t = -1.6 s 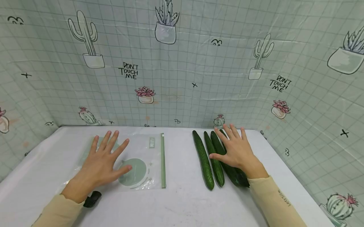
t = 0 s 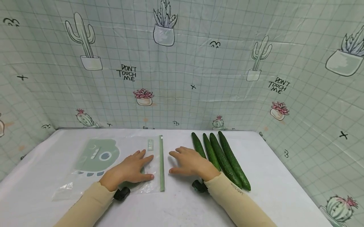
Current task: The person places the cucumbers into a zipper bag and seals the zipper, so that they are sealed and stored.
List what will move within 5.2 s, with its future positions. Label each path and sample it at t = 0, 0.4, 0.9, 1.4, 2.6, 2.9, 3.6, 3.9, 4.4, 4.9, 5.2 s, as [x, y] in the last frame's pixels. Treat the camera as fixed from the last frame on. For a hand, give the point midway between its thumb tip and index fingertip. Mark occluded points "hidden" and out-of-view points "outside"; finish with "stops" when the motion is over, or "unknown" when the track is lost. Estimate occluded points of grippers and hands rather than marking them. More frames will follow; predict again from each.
right hand: [171, 161] [168, 164] [165, 165] stops

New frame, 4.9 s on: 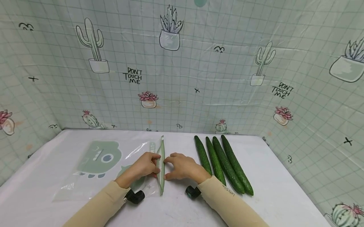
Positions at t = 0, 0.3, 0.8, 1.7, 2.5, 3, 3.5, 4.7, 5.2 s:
green cucumber: [204, 163] [204, 163] [204, 163] [205, 166] [196, 166] [192, 175] [189, 183] [180, 193] [174, 198]
right hand: [166, 168] [166, 168] [175, 160] [198, 156] [192, 157] [186, 165] [183, 171] [176, 185] [173, 195]

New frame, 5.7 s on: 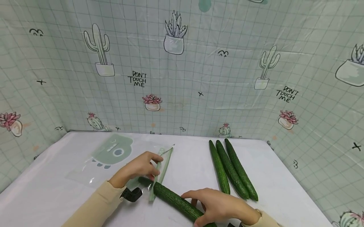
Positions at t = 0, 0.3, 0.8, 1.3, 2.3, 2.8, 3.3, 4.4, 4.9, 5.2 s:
green cucumber: [178, 202] [178, 202] [167, 190] [160, 188] [139, 181] [138, 181] [137, 181] [128, 178] [122, 177] [120, 176]
right hand: [188, 208] [189, 207] [180, 192] [176, 192] [164, 184] [167, 187] [173, 189] [168, 186] [163, 181] [162, 179]

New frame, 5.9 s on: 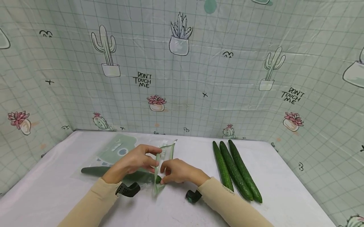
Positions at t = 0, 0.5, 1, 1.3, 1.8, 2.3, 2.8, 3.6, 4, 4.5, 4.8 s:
green cucumber: [223, 170] [223, 170] [223, 170] [223, 170] [223, 171] [220, 170] [215, 168] [203, 175] [198, 182] [199, 180] [196, 182]
right hand: [164, 177] [184, 175] [217, 172] [222, 172] [221, 173] [217, 174] [217, 168] [215, 179] [214, 186] stops

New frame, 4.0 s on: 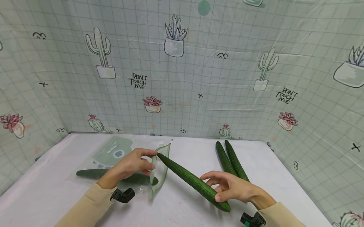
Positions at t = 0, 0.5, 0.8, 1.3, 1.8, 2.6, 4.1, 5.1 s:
green cucumber: [194, 182] [195, 180] [192, 183] [176, 176] [161, 172] [152, 171] [139, 169] [137, 169]
right hand: [209, 186] [210, 184] [208, 185] [193, 178] [179, 174] [170, 173] [164, 173] [168, 174]

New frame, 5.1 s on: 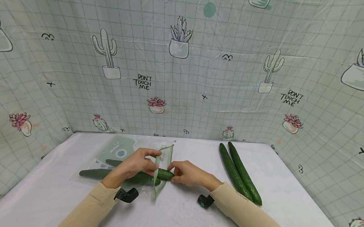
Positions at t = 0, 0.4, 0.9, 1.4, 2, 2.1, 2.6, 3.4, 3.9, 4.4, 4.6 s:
green cucumber: [140, 169] [136, 168] [130, 166] [127, 166] stops
right hand: [171, 175] [167, 173] [162, 171] [160, 170] [179, 167] [185, 167] [218, 174] [233, 174] [231, 176] stops

